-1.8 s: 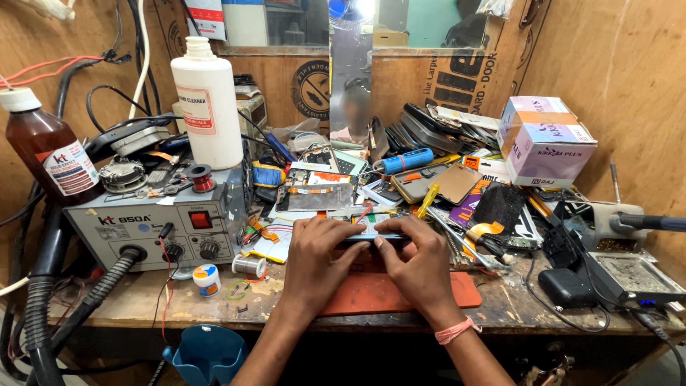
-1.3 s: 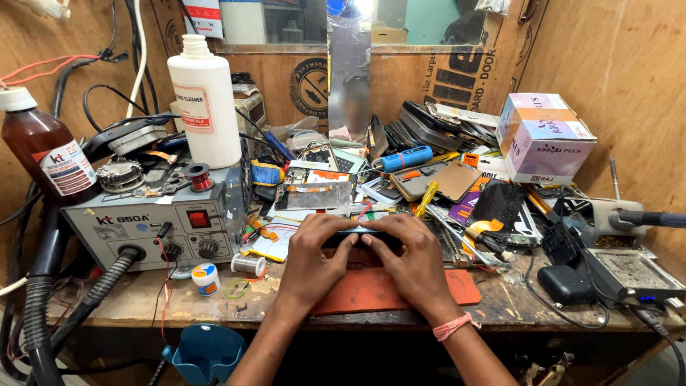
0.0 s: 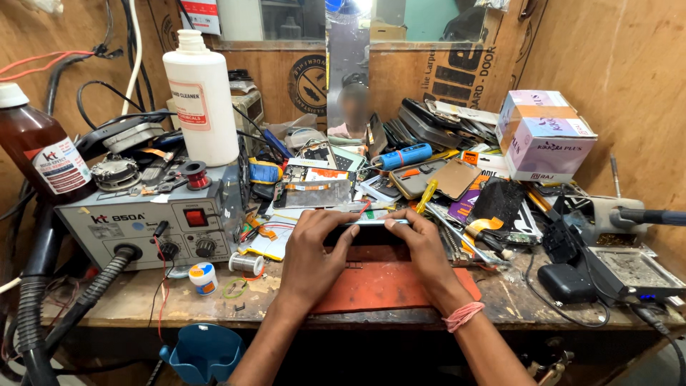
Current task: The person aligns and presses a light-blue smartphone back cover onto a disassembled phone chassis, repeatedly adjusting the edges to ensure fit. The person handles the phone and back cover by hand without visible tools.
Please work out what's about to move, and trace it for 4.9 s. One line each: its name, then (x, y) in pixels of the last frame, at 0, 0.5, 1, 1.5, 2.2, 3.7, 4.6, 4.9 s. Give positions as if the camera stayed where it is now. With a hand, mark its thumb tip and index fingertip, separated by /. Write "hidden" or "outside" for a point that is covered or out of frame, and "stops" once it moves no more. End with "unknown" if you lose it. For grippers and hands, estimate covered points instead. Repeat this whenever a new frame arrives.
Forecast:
smartphone with light-blue back cover: (372, 229) (371, 229) (373, 227) (376, 228) (390, 229) (413, 197) (374, 206) (371, 203)
left hand: (356, 229)/(355, 216) (359, 231)/(358, 217) (359, 224)/(356, 227) (362, 224)/(354, 218) (370, 236)/(361, 227) (399, 225)/(399, 204) (367, 207)/(361, 167) (371, 206)/(360, 167)
right hand: (390, 222)/(383, 224) (384, 222)/(382, 228) (379, 234)/(384, 221) (372, 232)/(385, 221) (374, 230)/(391, 222) (400, 210)/(393, 194) (381, 218)/(374, 193) (383, 218)/(376, 194)

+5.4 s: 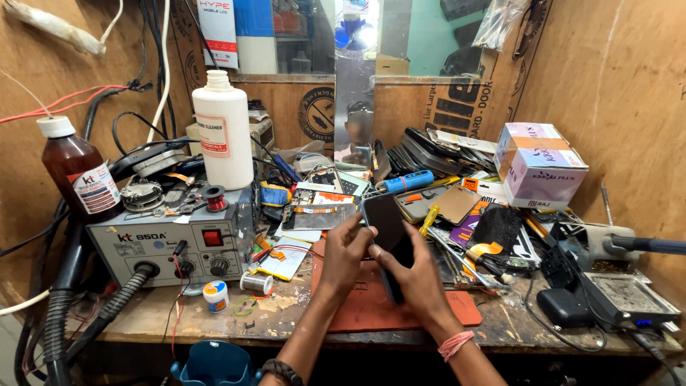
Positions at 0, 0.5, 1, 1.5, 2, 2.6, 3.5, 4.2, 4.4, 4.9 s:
smartphone with light-blue back cover: (390, 240) (400, 242) (403, 241) (404, 237) (385, 232) (387, 252) (385, 255) (377, 251) stops
left hand: (374, 226)/(383, 213) (377, 229)/(387, 222) (381, 229)/(385, 221) (382, 233)/(382, 220) (362, 230)/(367, 220) (376, 247)/(376, 240) (373, 247)/(378, 232) (365, 242)/(353, 222) (362, 237)/(354, 223) (364, 241)/(361, 226)
right hand: (376, 251)/(400, 222) (386, 245)/(404, 233) (388, 244)/(407, 232) (391, 242)/(406, 226) (401, 240)/(432, 217) (385, 252)/(398, 239) (385, 249)/(388, 235) (387, 246)/(393, 235) (390, 246)/(395, 235) (381, 248)/(387, 230)

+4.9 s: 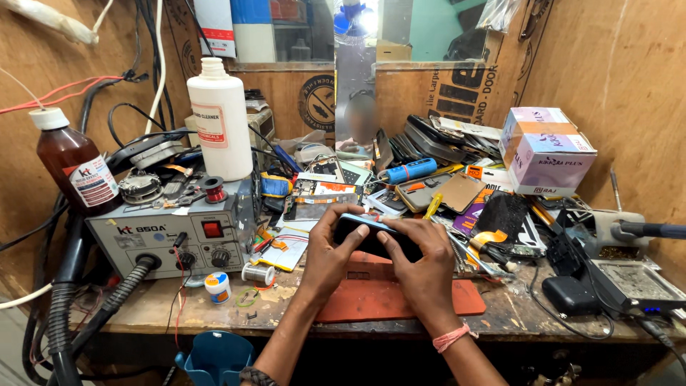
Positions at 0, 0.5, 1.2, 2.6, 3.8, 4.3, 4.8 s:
left hand: (364, 230)/(360, 216) (370, 233)/(367, 224) (364, 222)/(371, 232) (352, 216)/(344, 210) (356, 216)/(367, 253) (356, 224)/(353, 266) (353, 224)/(351, 264)
right hand: (381, 237)/(387, 219) (377, 237)/(382, 227) (379, 237)/(386, 227) (375, 244)/(381, 229) (371, 247)/(371, 227) (368, 254)/(365, 233) (369, 257)/(366, 235)

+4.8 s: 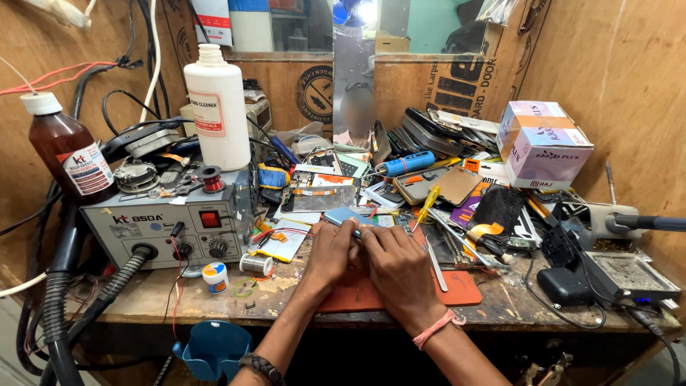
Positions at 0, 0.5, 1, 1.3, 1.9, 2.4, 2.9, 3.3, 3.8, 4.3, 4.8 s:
smartphone with light-blue back cover: (359, 224) (360, 223) (370, 220) (370, 230) (381, 231) (377, 232) stops
metal tweezers: (435, 266) (435, 266) (435, 266) (435, 266) hidden hidden (415, 213) (362, 223) (356, 221) (357, 222) (362, 224)
left hand: (351, 216)/(349, 256) (351, 215)/(355, 253) (350, 210)/(327, 196) (372, 232)/(365, 216) (366, 231)/(358, 217) (362, 231)/(353, 218) (362, 228)/(354, 218) (365, 230)/(357, 219) stops
right hand: (366, 248)/(364, 226) (362, 243)/(367, 221) (381, 228)/(384, 211) (380, 229)/(379, 215) (411, 226)/(435, 200) (422, 254)/(439, 246) (430, 220)/(434, 220) (382, 231)/(388, 226) stops

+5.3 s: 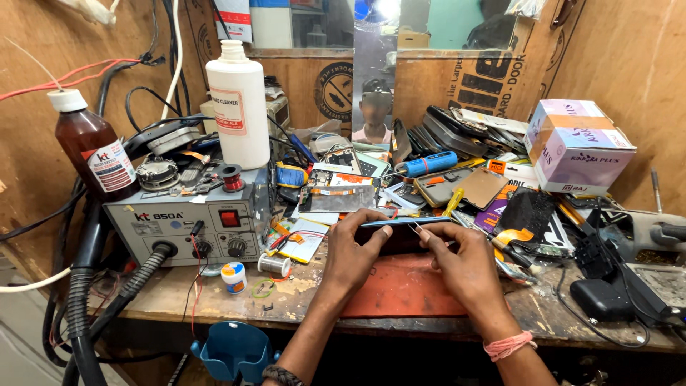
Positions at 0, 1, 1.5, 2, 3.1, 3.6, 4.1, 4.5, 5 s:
smartphone with light-blue back cover: (401, 234) (402, 235) (402, 236) (402, 228) (375, 230) (399, 226) (400, 235) stops
metal tweezers: (416, 228) (417, 228) (416, 229) (390, 232) (377, 229) (377, 230) (473, 229) (454, 229) hidden
left hand: (388, 229)/(383, 221) (388, 230)/(384, 222) (388, 229)/(385, 221) (390, 233)/(382, 223) (371, 229)/(378, 219) (371, 231)/(378, 221) (373, 231)/(375, 219) (376, 230)/(377, 216) (381, 227)/(378, 219)
right hand: (422, 234)/(419, 234) (423, 232)/(426, 228) (419, 235)/(423, 230) (395, 239)/(396, 231) (385, 231)/(388, 224) (382, 233)/(383, 224) (480, 228)/(485, 226) (456, 235)/(463, 232) (446, 230)/(440, 204)

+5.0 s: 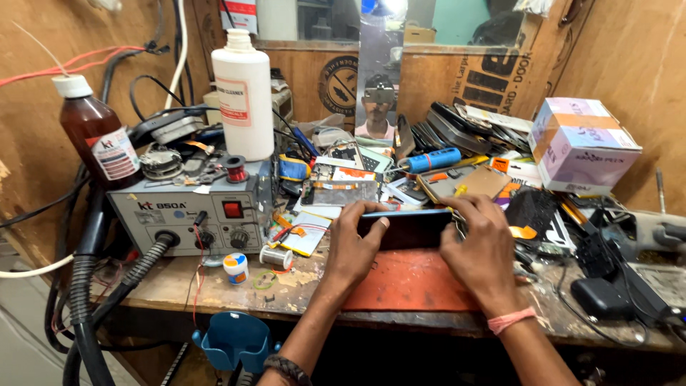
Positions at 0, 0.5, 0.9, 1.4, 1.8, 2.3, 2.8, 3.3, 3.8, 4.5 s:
smartphone with light-blue back cover: (405, 228) (404, 228) (403, 226) (402, 229) (405, 229) (407, 229) (404, 235) (407, 233) (403, 205) (432, 215)
left hand: (384, 220)/(381, 213) (390, 226)/(386, 218) (382, 215)/(383, 212) (388, 213)/(386, 219) (398, 213)/(396, 213) (405, 224)/(399, 213) (394, 221)/(398, 205) (400, 217)/(399, 207) (391, 212)/(389, 196) (365, 238)/(360, 236)
right hand: (449, 225)/(444, 199) (416, 220)/(422, 217) (423, 213)/(425, 218) (415, 214)/(430, 218) (409, 216)/(434, 220) (418, 213)/(434, 219) (405, 223)/(406, 210) (407, 219)/(409, 207) (425, 204)/(429, 200) (411, 218)/(427, 196)

